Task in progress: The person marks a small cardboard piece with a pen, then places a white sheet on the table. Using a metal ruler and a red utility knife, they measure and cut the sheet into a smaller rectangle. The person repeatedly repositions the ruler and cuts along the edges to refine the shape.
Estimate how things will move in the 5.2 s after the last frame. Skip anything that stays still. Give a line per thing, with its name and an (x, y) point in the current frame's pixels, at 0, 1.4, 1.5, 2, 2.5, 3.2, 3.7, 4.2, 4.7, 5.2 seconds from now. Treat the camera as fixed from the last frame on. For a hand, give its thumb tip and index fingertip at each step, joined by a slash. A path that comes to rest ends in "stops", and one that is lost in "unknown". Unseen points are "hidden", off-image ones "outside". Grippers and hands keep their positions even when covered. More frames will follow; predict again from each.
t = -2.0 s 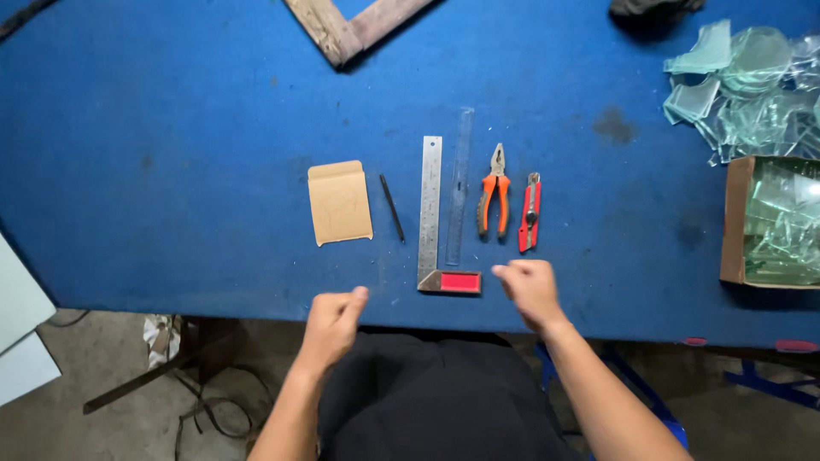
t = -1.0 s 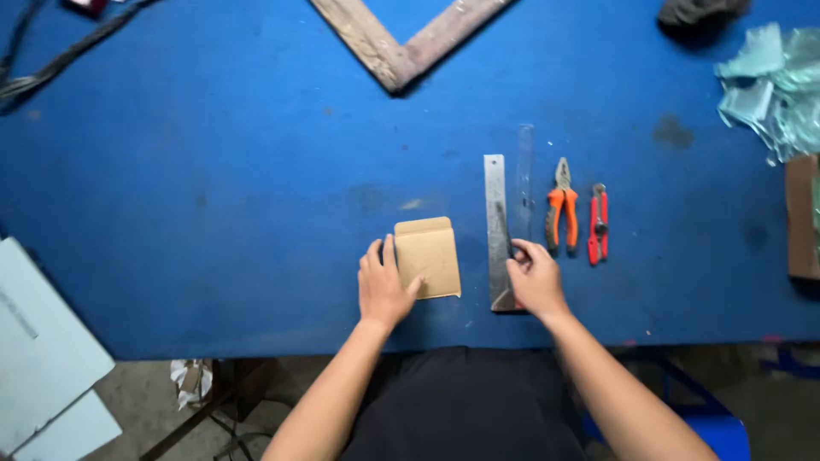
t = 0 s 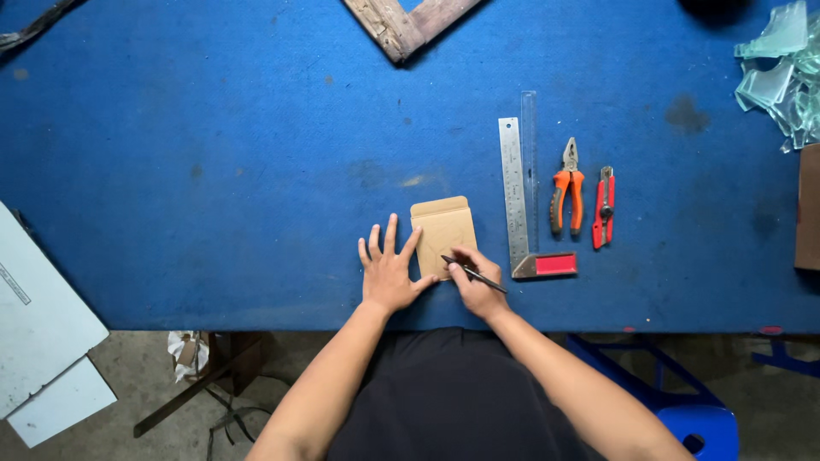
black pen: (474, 274) (462, 269) (470, 261) (491, 254) (480, 265) (482, 263) (480, 262) (508, 242) (464, 239) (462, 238)
right hand: (450, 265)/(450, 250) (439, 262)/(438, 260) (448, 252)/(446, 247) (473, 241)/(473, 237) (459, 257)/(459, 255) (460, 255)/(461, 254) (459, 255)/(460, 255) (486, 234)/(486, 232) (446, 238)/(445, 233) (445, 238)/(445, 236)

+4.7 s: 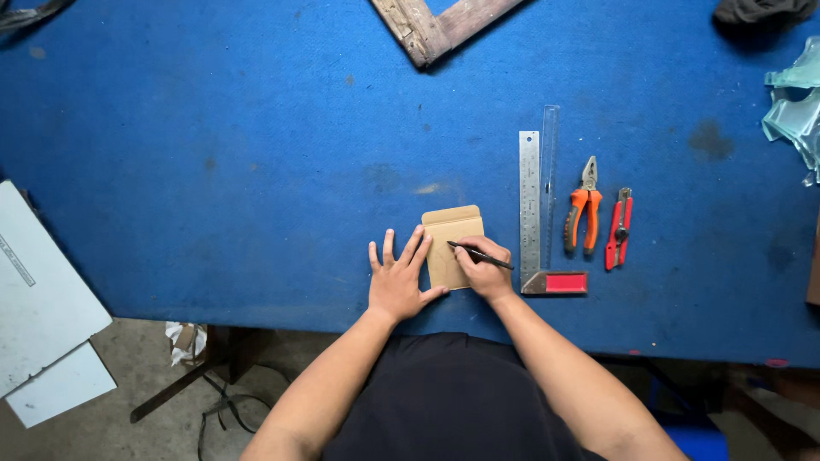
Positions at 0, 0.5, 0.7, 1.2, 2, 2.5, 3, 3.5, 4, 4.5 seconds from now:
small brown cardboard piece: (455, 247) (455, 247) (455, 247) (455, 247) (455, 247) (447, 248) (464, 246) (463, 245) (366, 155) (309, 127)
black pen: (480, 255) (477, 253) (487, 251) (484, 255) (493, 228) (466, 238) stops
left hand: (448, 292)/(430, 236) (448, 293)/(429, 237) (448, 293)/(430, 236) (447, 291)/(430, 236) (447, 291)/(425, 231) (444, 264)/(417, 240) (426, 245)/(430, 231) (417, 240)/(421, 229) (334, 171)/(314, 165) (364, 174)/(329, 141)
right hand: (457, 247)/(456, 242) (456, 247)/(456, 245) (462, 246)/(463, 242) (455, 245)/(455, 243) (492, 246)/(488, 257) (469, 261)/(479, 237) (507, 240)/(500, 230) (511, 238)/(503, 226) (519, 262)/(511, 256) (492, 298)/(486, 290)

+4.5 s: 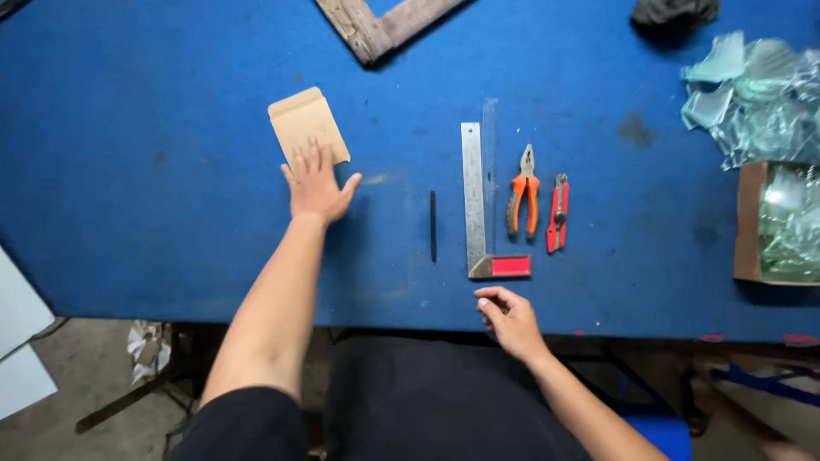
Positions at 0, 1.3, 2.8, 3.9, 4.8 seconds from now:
small brown cardboard piece: (309, 131) (365, 145) stops
white square sheet with printed text: (23, 380) (354, 122) (358, 293) (408, 267) (408, 267)
left hand: (360, 178)/(327, 146) (431, 148)/(424, 147) (271, 349)/(274, 352) (428, 302)/(451, 304) (455, 329)/(476, 331)
right hand: (481, 302)/(476, 295) (488, 133)/(490, 133) (465, 283)/(464, 264) (495, 314)/(470, 262) (428, 416)/(422, 359)

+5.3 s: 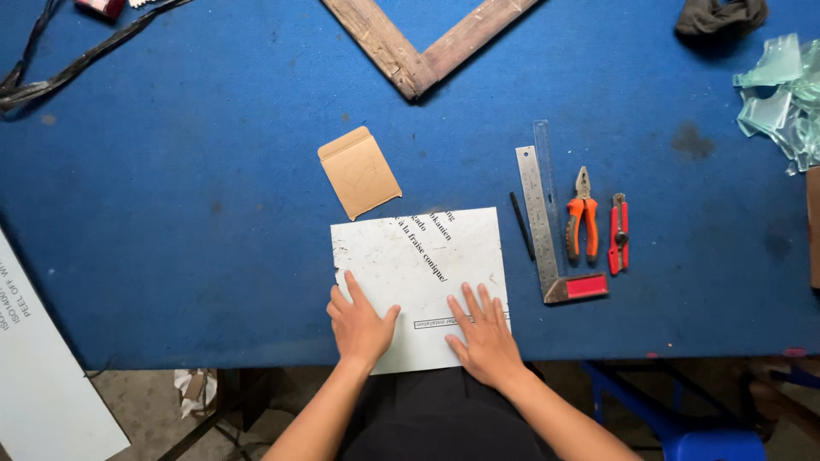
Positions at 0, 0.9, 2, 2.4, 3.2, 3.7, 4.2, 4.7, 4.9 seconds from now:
white square sheet with printed text: (420, 291) (437, 251) (436, 260) stops
clear plastic ruler: (551, 199) (551, 199) (551, 199) (546, 192) (563, 174) (560, 199) (558, 225) (555, 252) (524, 295)
orange-handled pliers: (583, 210) (583, 210) (583, 210) (588, 208) (600, 186) (615, 148) (614, 174) stops
red utility knife: (619, 234) (619, 234) (619, 234) (637, 228) stops
left hand: (397, 307)/(345, 274) (452, 254)/(428, 215) (442, 289)/(443, 223) (449, 304)/(442, 229) (448, 303)/(439, 228) (447, 305)/(440, 229) (454, 248)/(441, 198) (371, 287)/(354, 266) (362, 307)/(339, 288)
right hand: (448, 337)/(447, 298) (452, 258)/(470, 223) (488, 258)/(492, 237) (551, 240)/(564, 227) (554, 187)/(568, 183) (585, 165)/(594, 161) (523, 275)/(521, 267) (555, 267)/(545, 266) (524, 296)/(515, 295)

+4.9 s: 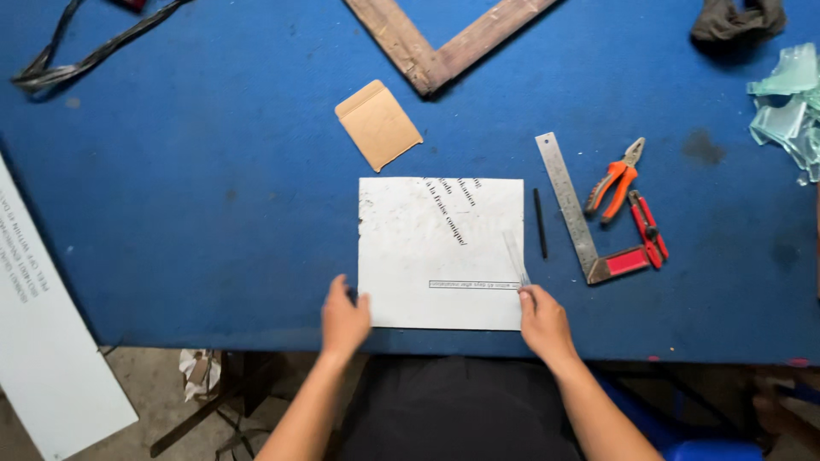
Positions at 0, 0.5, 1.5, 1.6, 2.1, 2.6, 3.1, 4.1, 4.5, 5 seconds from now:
black pen: (541, 224) (541, 224) (541, 224) (541, 224) (541, 224) (541, 224) (541, 224) (541, 224) (541, 224) (569, 226)
white square sheet with printed text: (441, 254) (444, 252) (485, 255) (485, 255) (450, 245) (452, 243) stops
metal try square with red handle: (571, 211) (571, 211) (571, 211) (571, 211) (571, 211) (571, 211) (571, 211) (620, 207) (513, 255) (490, 266)
clear plastic ruler: (527, 292) (554, 293) (521, 317) (524, 315) (527, 287) (516, 301) (687, 278) (671, 273) stops
left hand: (365, 297)/(343, 277) (355, 266)/(363, 273) (431, 280)/(396, 235) (431, 274)/(392, 231) (377, 261)/(365, 274) (399, 279)/(382, 274) (464, 331)/(471, 279) (483, 282)/(470, 258) (493, 329)/(488, 283) (415, 278)/(436, 287)
right hand: (526, 293)/(517, 292) (550, 273)/(538, 273) (509, 321)/(523, 303) (512, 319)/(529, 302) (508, 282)/(522, 263) (505, 293)/(527, 271) (658, 269)/(691, 264) (621, 272)/(619, 259) (495, 313)/(500, 305) (545, 306)/(553, 287)

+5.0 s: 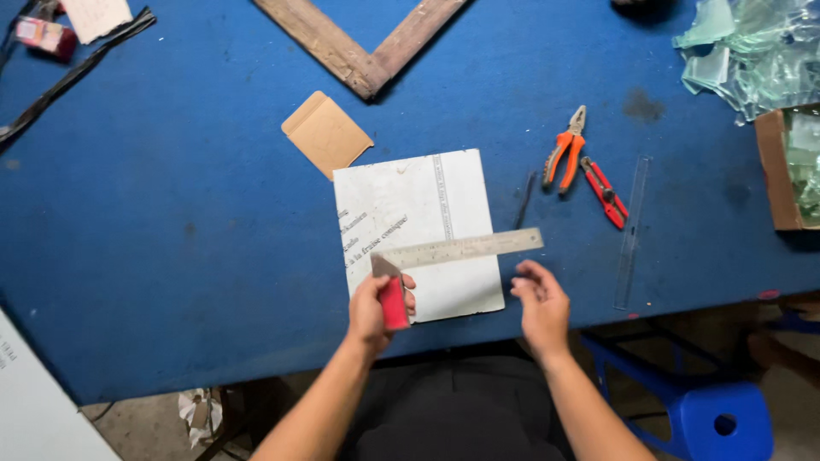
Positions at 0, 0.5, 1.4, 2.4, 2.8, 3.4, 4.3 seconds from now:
metal try square with red handle: (448, 251) (448, 274) (451, 254) (461, 232) stops
left hand: (387, 278)/(410, 283) (379, 283)/(391, 272) (420, 210)/(422, 184) (437, 187)/(439, 161) (434, 194)/(433, 168) stops
right hand: (518, 283)/(523, 263) (536, 271)/(534, 260) (477, 326)/(479, 311) (478, 303)/(481, 276) (470, 314)/(478, 278) (481, 316)/(481, 278) (482, 317)/(478, 283)

